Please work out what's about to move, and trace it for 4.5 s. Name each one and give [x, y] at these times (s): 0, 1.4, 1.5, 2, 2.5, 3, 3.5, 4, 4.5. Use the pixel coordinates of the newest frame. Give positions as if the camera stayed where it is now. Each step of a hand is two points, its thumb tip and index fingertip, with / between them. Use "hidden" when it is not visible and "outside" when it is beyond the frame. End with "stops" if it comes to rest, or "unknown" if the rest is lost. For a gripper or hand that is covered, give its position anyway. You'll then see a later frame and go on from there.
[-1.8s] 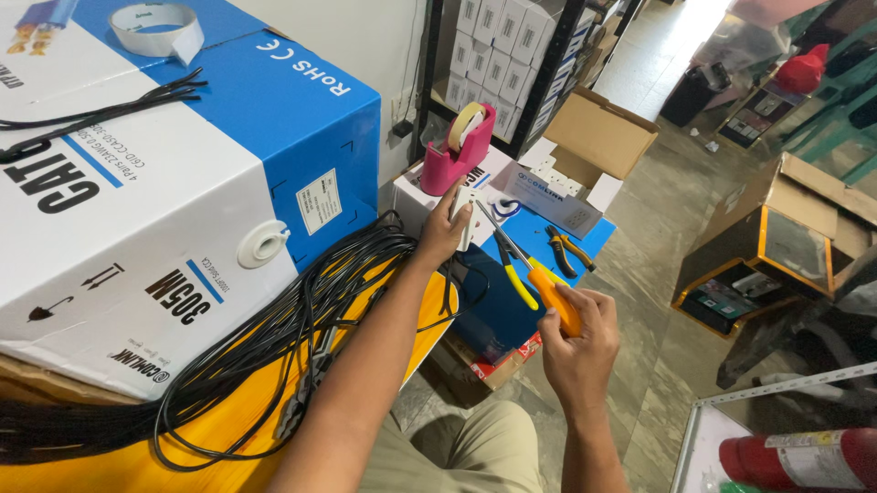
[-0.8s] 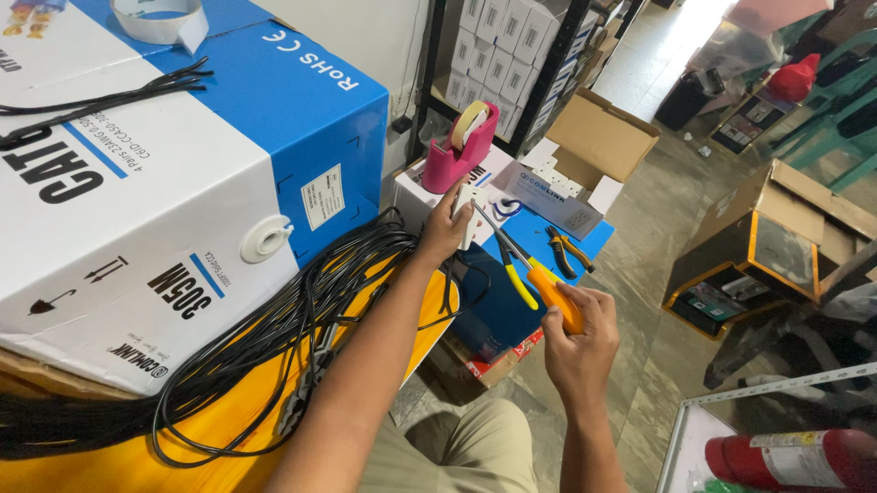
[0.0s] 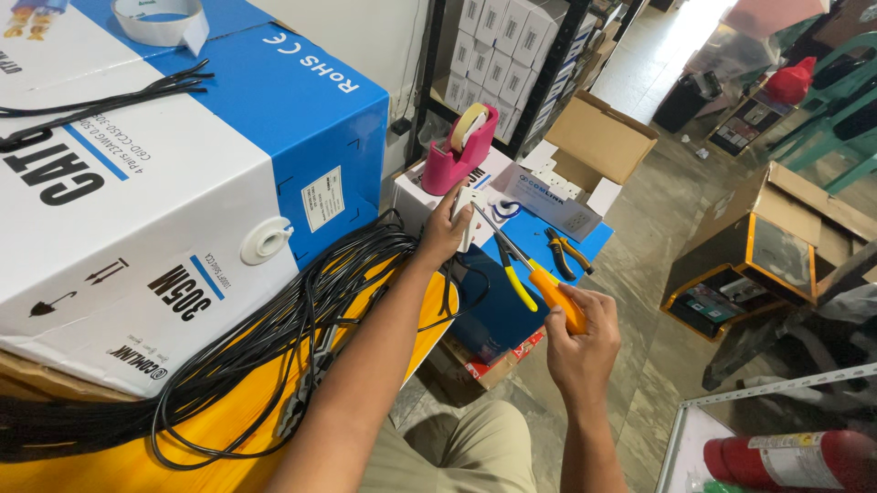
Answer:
orange-handled screwdriver: [541, 279] [535, 267] [534, 264] [533, 261] [534, 261] [538, 254] [521, 204] [520, 170] [546, 198]
white power outlet strip: [466, 215] [469, 211] [468, 209] [468, 210] [467, 209] [461, 210] [450, 211] [448, 209] [456, 207]
left hand: [472, 206]/[469, 181] [477, 214]/[470, 187] [475, 213]/[467, 187] [476, 214]/[466, 189] [476, 216]/[465, 190] [474, 212]/[462, 190] [469, 215]/[448, 188] [464, 213]/[440, 183] [472, 215]/[455, 180]
right hand: [559, 307]/[564, 287] [566, 292]/[579, 297] [556, 293]/[579, 285] [555, 291]/[582, 280] [565, 285]/[583, 286] [566, 275]/[597, 266] [539, 212]/[558, 194] [541, 146]/[564, 111] [575, 207]/[610, 184]

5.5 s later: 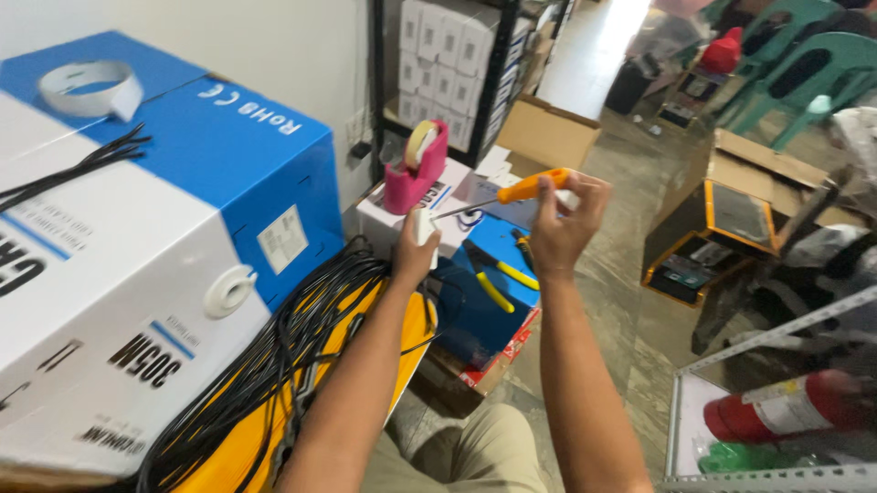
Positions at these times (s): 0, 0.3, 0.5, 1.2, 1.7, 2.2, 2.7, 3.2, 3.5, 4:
orange-handled screwdriver: [508, 194] [509, 194] [505, 191] [511, 197] [502, 198] [504, 194] [527, 195] [552, 218] [552, 219] [558, 215]
white power outlet strip: [425, 229] [425, 230] [425, 230] [431, 231] [436, 231] [444, 232] [442, 230] [445, 232] [445, 228] [448, 224]
left hand: [438, 234]/[420, 204] [436, 235]/[417, 206] [437, 236]/[416, 204] [446, 246]/[418, 202] [452, 246]/[425, 206] [451, 257]/[436, 204] [448, 253]/[431, 201] [450, 246]/[452, 215] [448, 253]/[451, 208] [450, 243]/[441, 208]
right hand: [545, 179]/[562, 179] [536, 177]/[560, 173] [539, 179]/[561, 172] [536, 192]/[567, 179] [513, 196]/[552, 172] [506, 187]/[554, 167] [540, 194]/[577, 172] [560, 214]/[594, 193] [560, 215]/[592, 194] [578, 213]/[618, 195]

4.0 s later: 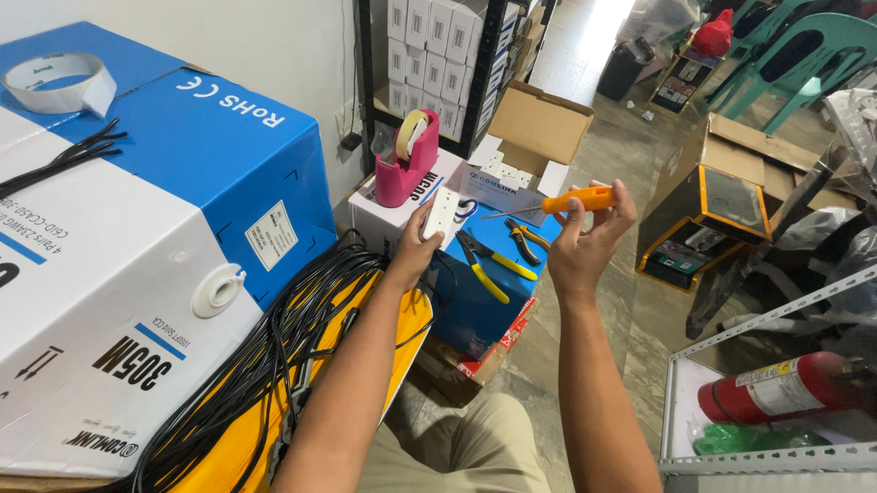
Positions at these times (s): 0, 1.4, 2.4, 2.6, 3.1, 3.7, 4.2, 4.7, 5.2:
orange-handled screwdriver: [552, 204] [524, 212] [521, 215] [519, 216] [515, 219] [518, 217] [511, 222] [516, 222] [501, 227]
right hand: [572, 201]/[612, 182] [552, 210]/[593, 191] [549, 214]/[589, 195] [548, 214]/[586, 195] [542, 218]/[581, 196] [544, 218]/[585, 197] [531, 226]/[572, 207] [540, 223]/[582, 208] [510, 229]/[557, 216]

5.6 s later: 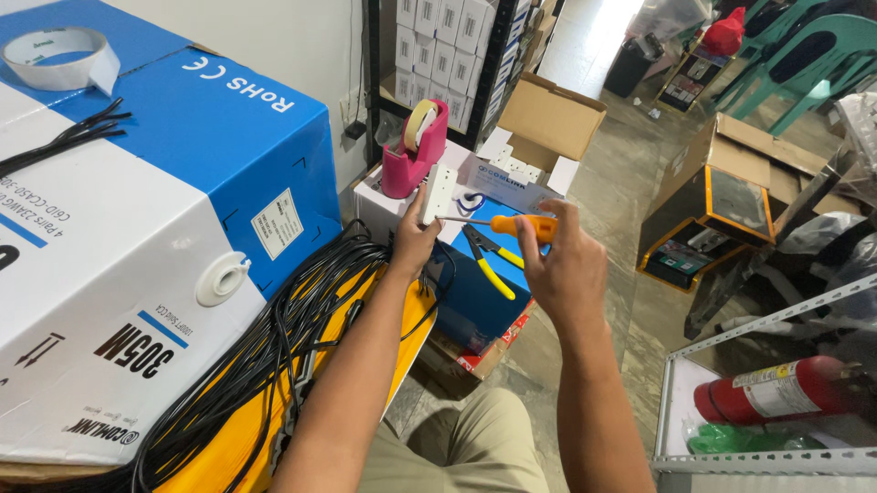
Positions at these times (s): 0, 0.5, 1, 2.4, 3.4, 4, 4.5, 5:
orange-handled screwdriver: [502, 223] [498, 215] [497, 205] [485, 180] [473, 170] [471, 171] stops
right hand: [515, 222]/[541, 210] [501, 210]/[549, 202] [515, 208]/[552, 189] [489, 165]/[536, 136] [475, 165]/[507, 131] [475, 162]/[501, 139] [463, 157]/[496, 139] [473, 154]/[506, 135]

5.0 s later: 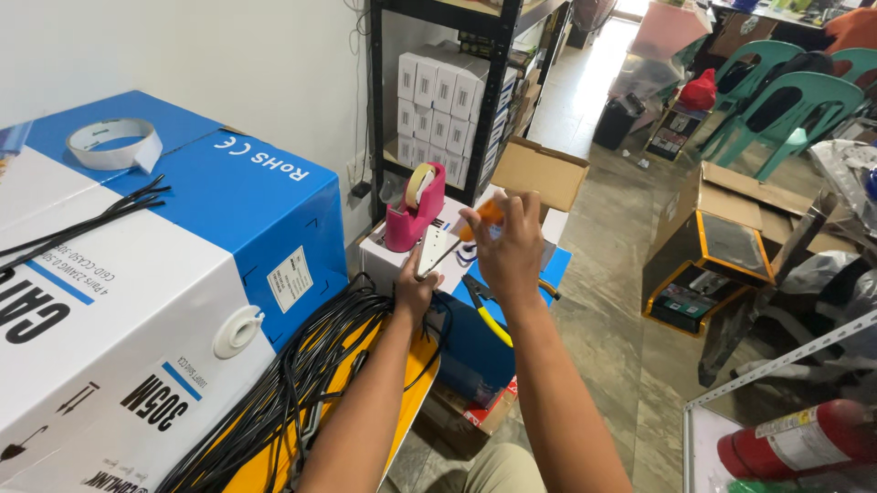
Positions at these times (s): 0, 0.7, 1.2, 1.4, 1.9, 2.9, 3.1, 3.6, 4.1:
orange-handled screwdriver: [466, 230] [461, 233] [461, 227] [459, 228] [458, 232] [464, 231] [492, 221] [454, 255] [455, 262]
left hand: [436, 272]/[426, 242] [438, 271]/[424, 242] [438, 273]/[423, 245] [437, 271]/[424, 244] [437, 272]/[426, 243] [438, 274]/[424, 245] [438, 271]/[425, 244] [436, 260]/[428, 244] [428, 252]/[431, 250]
right hand: [469, 210]/[497, 193] [455, 214]/[483, 195] [464, 205]/[485, 192] [460, 205]/[483, 197] [456, 207]/[484, 203] [468, 213]/[498, 192] [503, 211]/[534, 197] [453, 283]/[457, 270] [460, 269]/[466, 275]

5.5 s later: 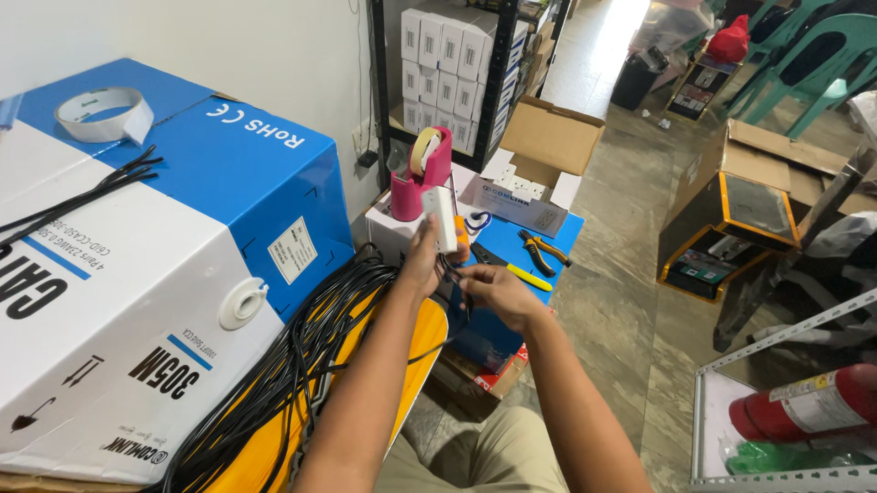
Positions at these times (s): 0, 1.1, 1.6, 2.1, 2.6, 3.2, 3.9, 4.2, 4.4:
white power outlet strip: [440, 218] [426, 206] [424, 207] [422, 206] [444, 211] [445, 209] [446, 205] [448, 208] [447, 218]
black power cord: [456, 278] [458, 285] [458, 277] [462, 279] [460, 282] [461, 279] [464, 276] [480, 253] [481, 246]
left hand: [429, 215]/[449, 218] [433, 214]/[426, 204] [441, 212]/[438, 204] [440, 219]/[422, 203] [450, 211]/[457, 211] [459, 216]/[447, 205] [463, 236]/[458, 214] [460, 246]/[455, 220] [461, 247]/[442, 208]
right hand: [463, 282]/[455, 278] [462, 281]/[449, 269] [466, 285]/[459, 268] [471, 269]/[464, 278] [463, 278]/[456, 276] [463, 269]/[454, 274] [470, 270]/[467, 264] [496, 255]/[496, 247] [502, 236]/[510, 226]

